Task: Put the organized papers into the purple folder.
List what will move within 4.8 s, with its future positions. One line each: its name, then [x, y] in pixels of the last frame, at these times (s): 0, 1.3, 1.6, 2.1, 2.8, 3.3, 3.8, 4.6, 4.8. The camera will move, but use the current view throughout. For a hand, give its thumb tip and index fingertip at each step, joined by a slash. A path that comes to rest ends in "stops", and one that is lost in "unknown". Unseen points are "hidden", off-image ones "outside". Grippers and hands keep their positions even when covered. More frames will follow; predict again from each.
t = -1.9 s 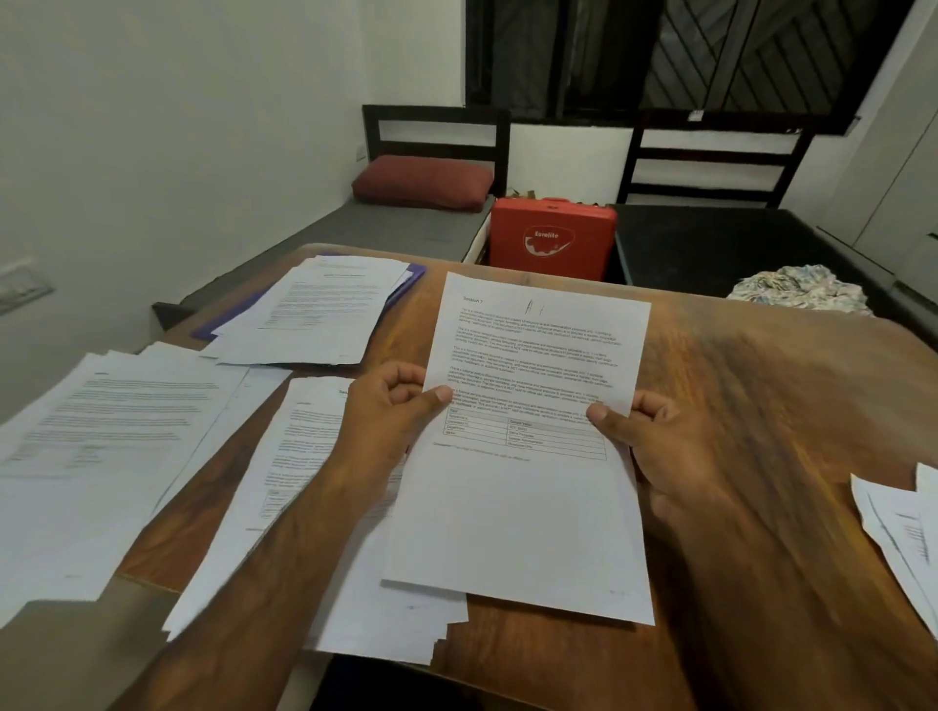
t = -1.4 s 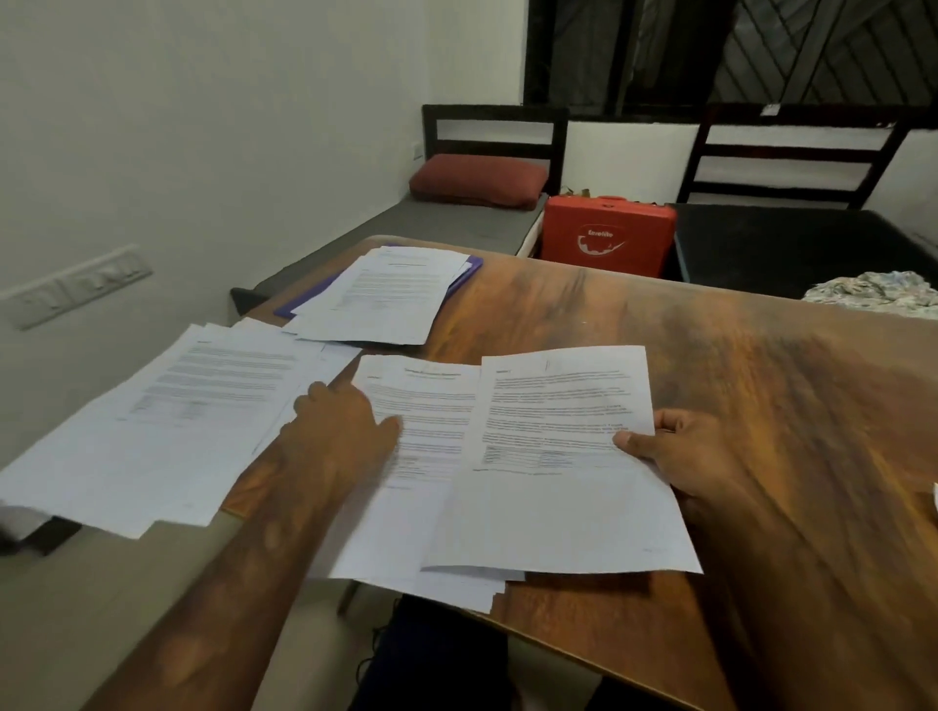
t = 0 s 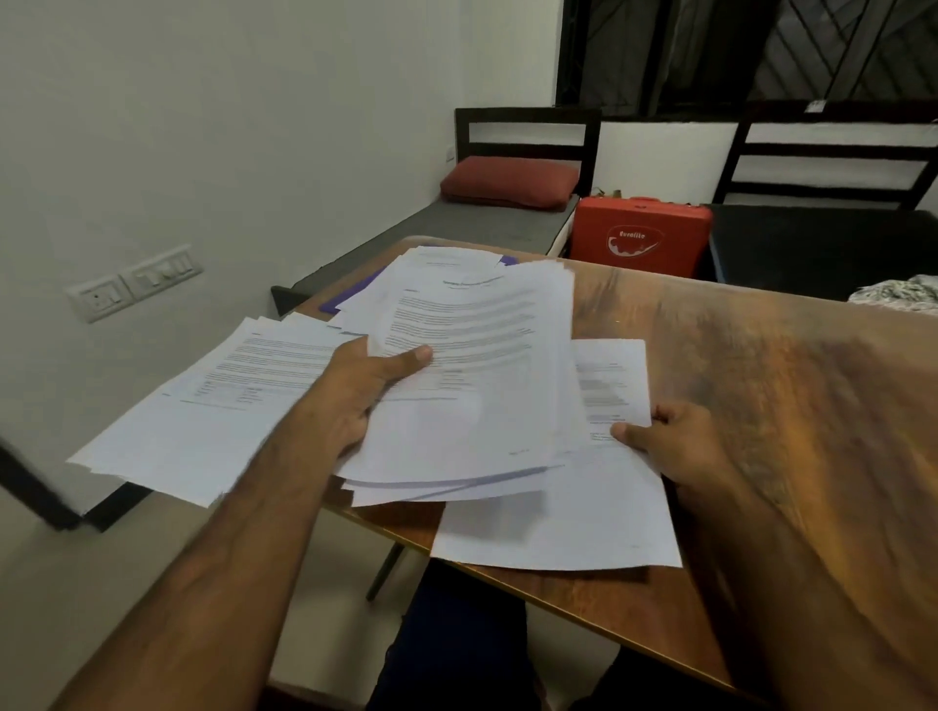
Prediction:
financial statement paper stack: [462, 378] [616, 256] [624, 307] [627, 303] [623, 301] [588, 341] [526, 423] [515, 374] [515, 374]
left hand: [440, 359]/[426, 338] [548, 262]/[535, 231] [555, 314]/[556, 294] [546, 335]/[550, 321] [536, 352]/[543, 337] [512, 367]/[521, 349] [450, 420]/[439, 421] [492, 378]/[488, 344] [492, 380]/[488, 346]
right hand: [611, 428]/[616, 420] [676, 268]/[679, 246] [659, 331]/[665, 315] [651, 372]/[657, 351] [640, 381]/[654, 356] [612, 398]/[624, 374] [565, 433]/[628, 424] [494, 366]/[496, 344] [496, 377]/[499, 355]

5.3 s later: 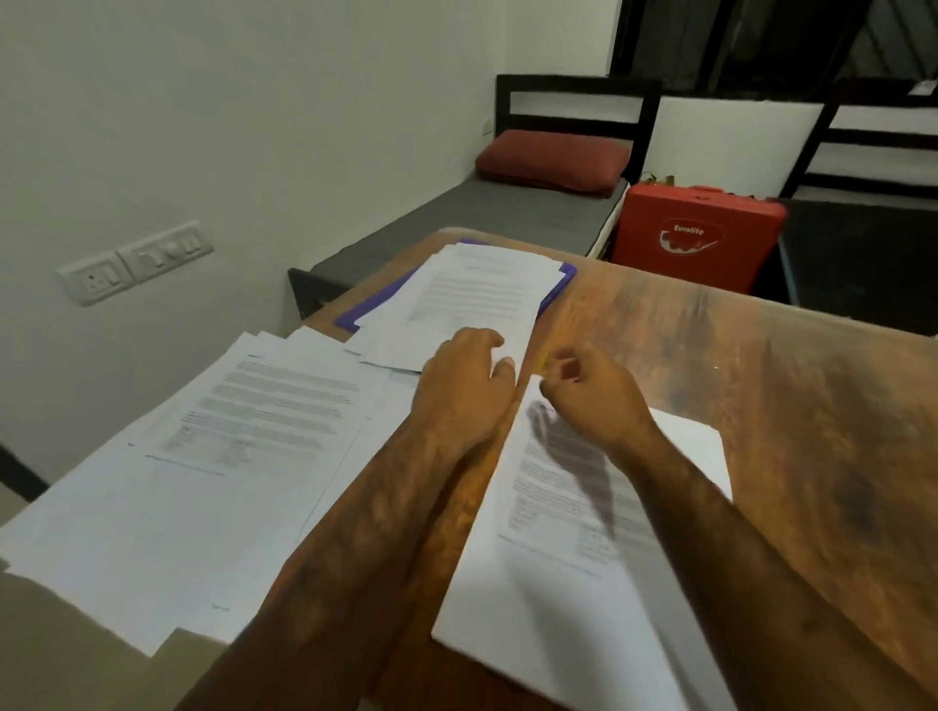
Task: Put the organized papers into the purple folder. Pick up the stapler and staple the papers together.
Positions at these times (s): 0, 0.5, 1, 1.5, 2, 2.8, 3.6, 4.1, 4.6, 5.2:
uneven stack of printed papers: [466, 301] [472, 312] [484, 320] [526, 290] [819, 422] [866, 450] stops
small blue stapler: hidden hidden hidden hidden [492, 270] [492, 270] [481, 276] [535, 303] [576, 370] [569, 377]
left hand: [517, 356]/[498, 334] [431, 316]/[382, 300] [439, 308]/[408, 305] [471, 264]/[465, 258] [781, 394]/[773, 370] [592, 335]/[574, 325] [469, 310]/[457, 304] [464, 315]/[455, 310] [522, 329]/[506, 341] [562, 368]/[558, 359]
right hand: [542, 378]/[543, 363] [511, 310]/[516, 314] [506, 322]/[508, 304] [561, 282]/[565, 264] [917, 449]/[912, 431] [611, 352]/[632, 343] [485, 284]/[477, 284] [531, 316]/[540, 277] [567, 385]/[581, 347] [548, 396]/[565, 359]

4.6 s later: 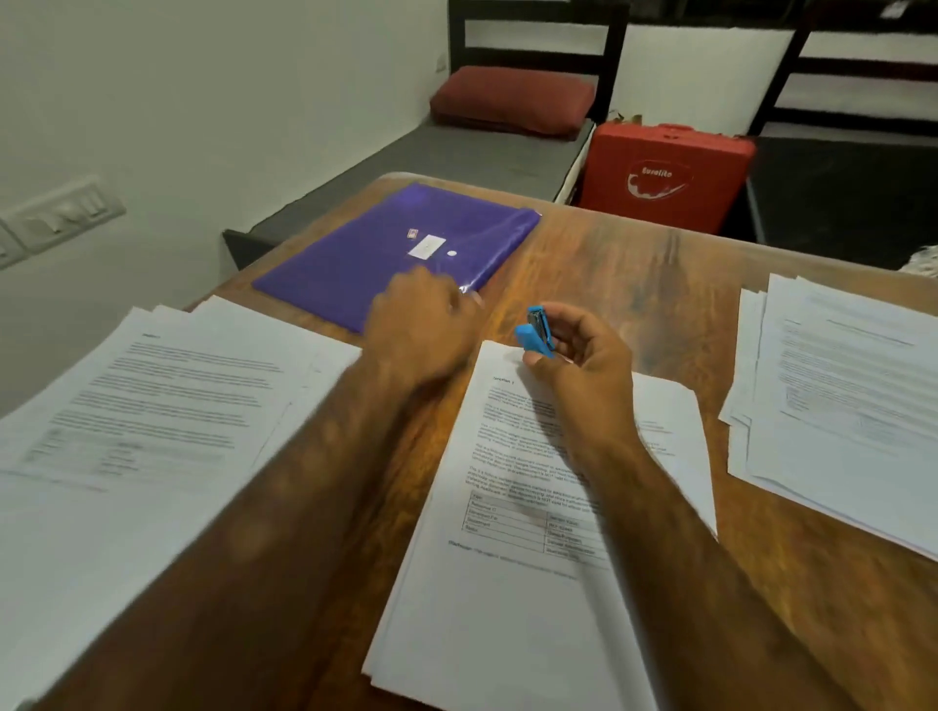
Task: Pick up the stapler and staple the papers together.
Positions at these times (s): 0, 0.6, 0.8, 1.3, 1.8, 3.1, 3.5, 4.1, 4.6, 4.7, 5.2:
financial statement paper stack: [535, 520] [535, 520] [535, 520] [535, 520] [535, 520] [537, 517] [541, 514] [547, 509] [561, 518] [562, 520] [572, 520]
small blue stapler: [535, 333] [527, 343] [515, 345] [534, 354] [536, 349] [580, 326] [579, 329] [572, 340] stops
left hand: [472, 287]/[456, 303] [519, 332]/[514, 321] [505, 341]/[501, 334] [523, 352]/[516, 353] [537, 376]/[533, 336] [527, 379]/[488, 342] [528, 380]/[523, 331] [518, 346]/[533, 343] [526, 344]/[546, 329] [526, 346]/[547, 333] [532, 344]/[550, 339]
right hand: [526, 351]/[540, 305] [503, 366]/[522, 320] [518, 356]/[515, 314] [551, 352]/[532, 340] [571, 326]/[553, 313] [571, 329]/[584, 302] [568, 333]/[581, 307] [549, 353]/[558, 323] [567, 355]/[557, 322] [556, 356]/[561, 311] [570, 345]/[532, 311]

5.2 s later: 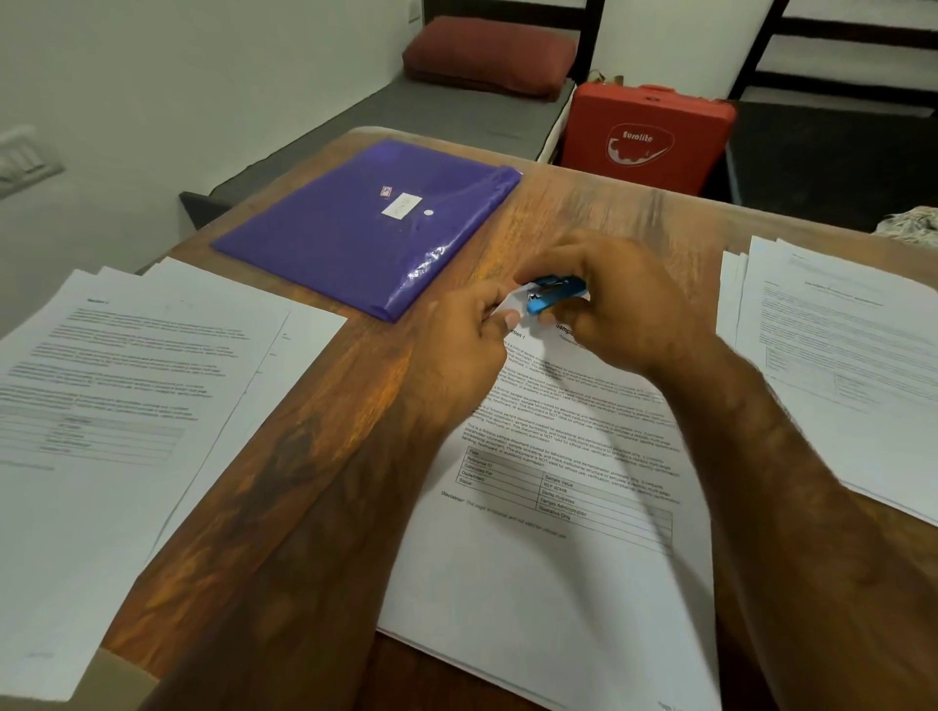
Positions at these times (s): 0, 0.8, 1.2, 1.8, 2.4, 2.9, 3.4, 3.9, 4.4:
financial statement paper stack: [554, 484] [560, 492] [559, 496] [560, 494] [551, 487] [535, 390] [484, 267] [426, 219] [422, 226]
small blue stapler: [554, 293] [560, 294] [552, 299] [593, 294] [597, 294] [597, 294] [597, 294] [597, 294] [565, 303]
left hand: [515, 306]/[533, 301] [539, 313]/[543, 289] [521, 304]/[513, 322] [520, 302]/[531, 307] [489, 279]/[495, 295] [403, 207]/[412, 217] [391, 257]/[394, 257] [354, 211]/[344, 212] [482, 275]/[466, 247]
right hand: [553, 306]/[514, 271] [556, 314]/[533, 273] [543, 312]/[548, 280] [581, 308]/[579, 266] [624, 264]/[622, 239] [613, 413]/[596, 378] [546, 294]/[541, 273] [460, 244]/[469, 235] [535, 303]/[545, 277]

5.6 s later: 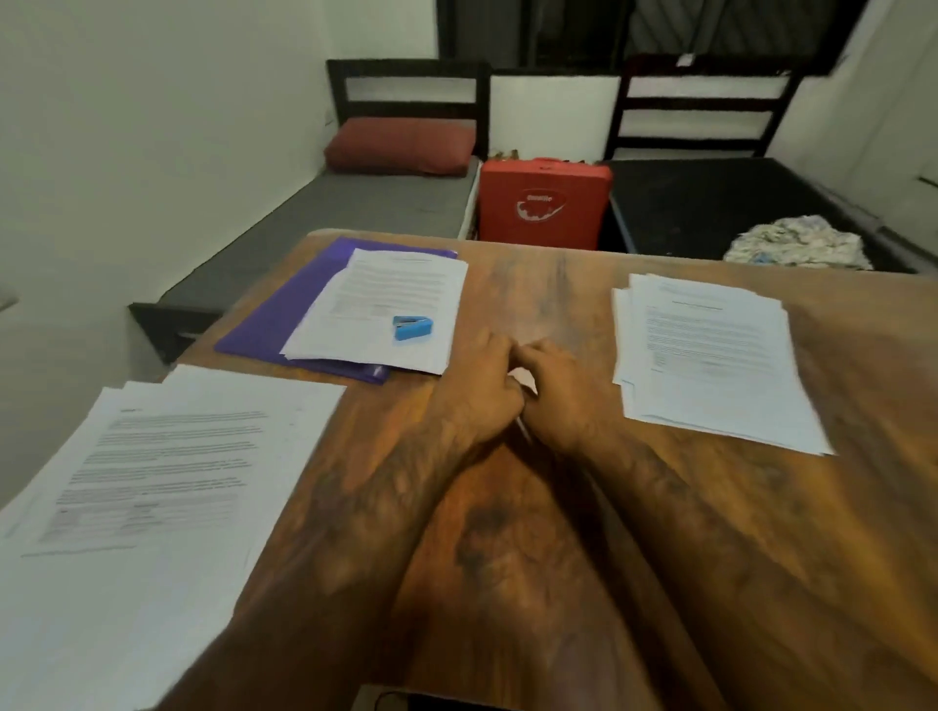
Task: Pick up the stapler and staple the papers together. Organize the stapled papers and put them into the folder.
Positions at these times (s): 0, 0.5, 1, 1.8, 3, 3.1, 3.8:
uneven stack of printed papers: [711, 356] [702, 348] [666, 331] [558, 309] stops
messy pile of printed papers: hidden outside outside outside [835, 549] [787, 544] [685, 553]
single printed sheet: hidden hidden hidden hidden [918, 555] [864, 551] [683, 530]
left hand: [514, 376]/[517, 362] [724, 437]/[713, 377] [701, 395]/[670, 349] [731, 400]/[723, 366] [867, 516]/[852, 455] [804, 509]/[800, 451] [657, 505]/[619, 438]
right hand: [501, 376]/[497, 358] [729, 439]/[752, 390] [704, 380]/[734, 352] [734, 386]/[739, 350] outside outside [789, 521]/[823, 499]

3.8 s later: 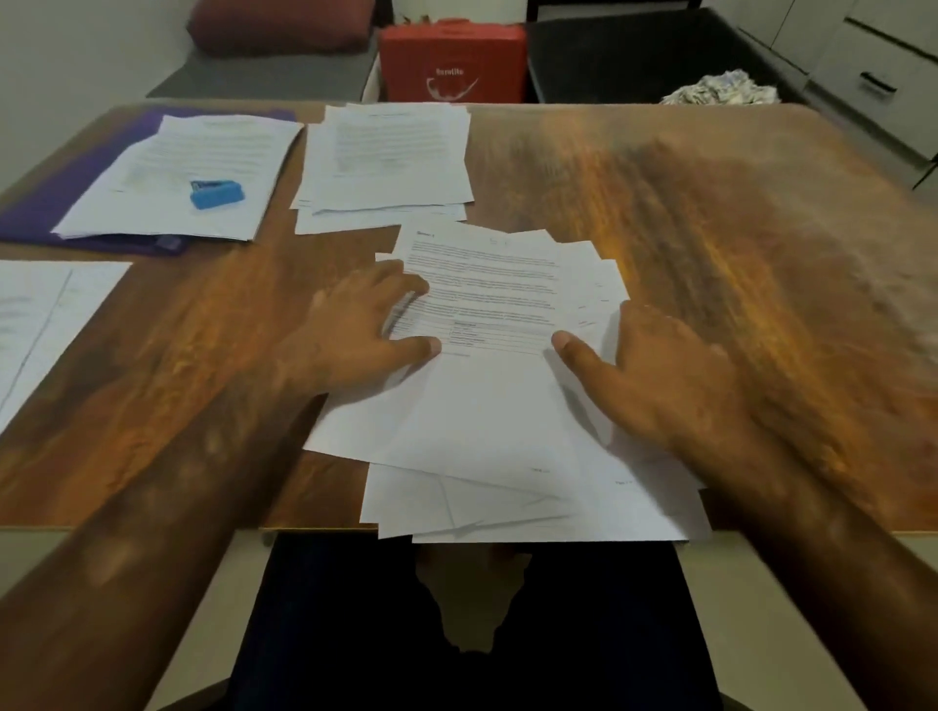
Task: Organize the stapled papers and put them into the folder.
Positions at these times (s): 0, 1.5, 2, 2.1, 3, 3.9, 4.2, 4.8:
messy pile of printed papers: [501, 388] [469, 414] [469, 414] [469, 414] [469, 414] [469, 414] [469, 414] [508, 407]
single printed sheet: [476, 359] [444, 347] [385, 322] [351, 330] [229, 396] [221, 379] [332, 358] [488, 376]
left hand: [441, 335]/[425, 281] [450, 345]/[424, 298] [317, 260]/[272, 213] [293, 260]/[255, 209] [338, 336]/[300, 293] [271, 283]/[271, 267] [378, 225]/[384, 200] [382, 271]/[384, 260]
right hand: [556, 330]/[616, 315] [522, 360]/[488, 258] [455, 318]/[457, 272] [416, 317]/[427, 270] [435, 325]/[475, 289] [460, 317]/[484, 293] [465, 296]/[473, 277] [572, 319]/[577, 286]

